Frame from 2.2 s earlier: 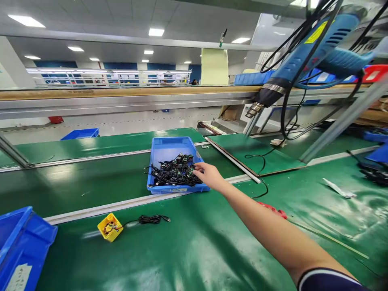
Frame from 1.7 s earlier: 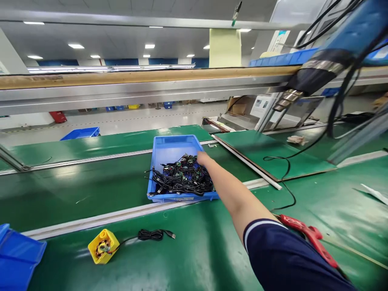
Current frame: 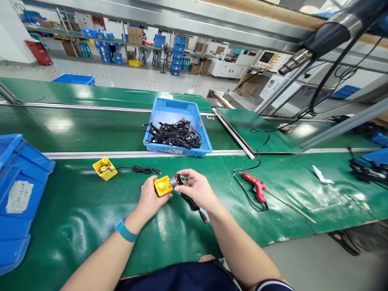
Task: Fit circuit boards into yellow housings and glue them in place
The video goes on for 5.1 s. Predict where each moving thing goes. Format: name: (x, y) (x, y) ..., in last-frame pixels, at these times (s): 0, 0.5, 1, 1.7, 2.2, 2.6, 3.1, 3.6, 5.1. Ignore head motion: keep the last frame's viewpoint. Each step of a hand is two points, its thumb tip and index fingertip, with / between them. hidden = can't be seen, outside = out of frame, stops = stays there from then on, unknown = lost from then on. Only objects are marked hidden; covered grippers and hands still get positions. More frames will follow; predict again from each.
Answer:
motor with circuit board and cable: (178, 181) (171, 186) (167, 190) (178, 202) (176, 199) (177, 199) (172, 208) (174, 201) (161, 189)
left hand: (169, 195)/(158, 178) (168, 195)/(161, 182) (169, 197)/(167, 185) (177, 206)/(173, 197) (175, 202)/(171, 195) (173, 199)/(171, 195) (173, 194)/(175, 206) (179, 208)/(176, 196) (166, 201)/(163, 185)
right hand: (174, 188)/(177, 176) (167, 194)/(173, 183) (176, 190)/(177, 187) (181, 209)/(177, 201) (182, 200)/(183, 197) (176, 211)/(175, 194) (185, 206)/(181, 207) (189, 203)/(182, 197) (164, 184)/(162, 188)

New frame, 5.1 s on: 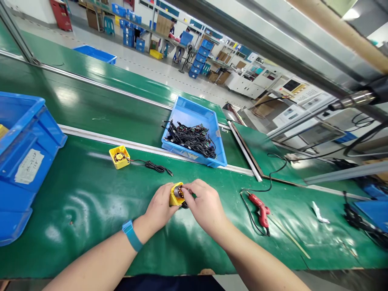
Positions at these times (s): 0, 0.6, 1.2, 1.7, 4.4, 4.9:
yellow plastic housing: (176, 195) (180, 196) (178, 195) (181, 193) (157, 163) (157, 163)
motor with circuit board and cable: (179, 192) (182, 196) (179, 195) (181, 195) (158, 160) (158, 160)
left hand: (176, 204)/(177, 187) (178, 204)/(179, 188) (176, 202)/(176, 188) (179, 200)/(179, 191) (66, 221)/(73, 201) unknown
right hand: (185, 188)/(180, 191) (181, 203)/(180, 191) (176, 209)/(179, 192) (174, 208)/(179, 191) unknown

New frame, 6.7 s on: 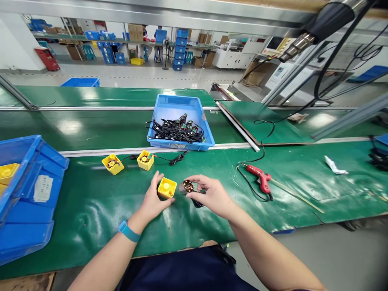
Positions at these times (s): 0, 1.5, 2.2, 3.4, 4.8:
motor with circuit board and cable: (188, 187) (184, 182) (189, 187) (191, 187) (173, 191)
left hand: (173, 199)/(160, 175) (175, 207)/(163, 190) (174, 210)/(167, 177) (158, 192)/(150, 174) (172, 203)/(166, 186)
right hand: (187, 195)/(185, 182) (184, 188)/(183, 177) (189, 195)/(187, 182) (191, 192)/(189, 182) (177, 197)/(169, 187)

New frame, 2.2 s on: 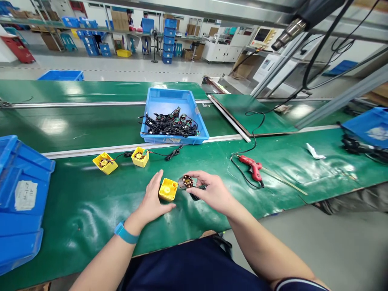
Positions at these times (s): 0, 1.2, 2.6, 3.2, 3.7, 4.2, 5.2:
motor with circuit board and cable: (187, 182) (189, 181) (171, 186) (167, 190) stops
left hand: (173, 205)/(164, 173) (155, 189)/(146, 171) (170, 198)/(163, 182) (173, 200)/(166, 187) (172, 200)/(167, 188) (174, 200)/(167, 186) (173, 198)/(163, 190)
right hand: (187, 189)/(185, 177) (189, 186)/(187, 177) (175, 193)/(167, 183) (170, 195)/(164, 187) (172, 196)/(164, 188) (175, 194)/(165, 188) (178, 196)/(175, 189)

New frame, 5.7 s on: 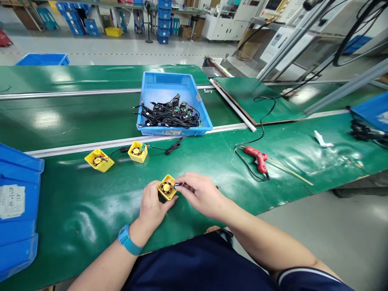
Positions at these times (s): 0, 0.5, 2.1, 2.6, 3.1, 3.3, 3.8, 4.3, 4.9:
yellow plastic housing: (167, 188) (140, 174) (122, 165) stops
motor with circuit board and cable: (167, 187) (141, 173) (120, 163) stops
yellow plastic housing: hidden hidden outside outside (95, 216) (156, 193) (167, 181) stops
motor with circuit board and cable: hidden hidden hidden hidden (177, 199) (183, 200) (181, 200) (177, 204) (186, 215)
left hand: (173, 195)/(162, 184) (149, 177)/(135, 170) outside outside (92, 232)/(82, 226) (156, 202)/(156, 200) (169, 194)/(154, 172) (182, 210)/(178, 198) (193, 229)/(182, 209)
right hand: (178, 186)/(172, 185) (170, 168)/(163, 166) unknown

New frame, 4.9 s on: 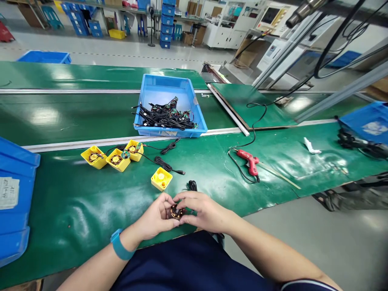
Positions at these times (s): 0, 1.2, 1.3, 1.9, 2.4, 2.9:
motor with circuit board and cable: (176, 211) (177, 191) (177, 189) (167, 182) (165, 182) (163, 180)
left hand: (182, 223)/(174, 206) (164, 190)/(159, 175) (164, 190)/(158, 175) (166, 190)/(162, 175) (168, 191)/(161, 177) (166, 188)/(158, 176)
right hand: (179, 222)/(175, 214) (177, 196)/(178, 195) (177, 195)/(178, 195) (166, 187)/(165, 188) (164, 191)/(164, 182) (175, 192)/(170, 190)

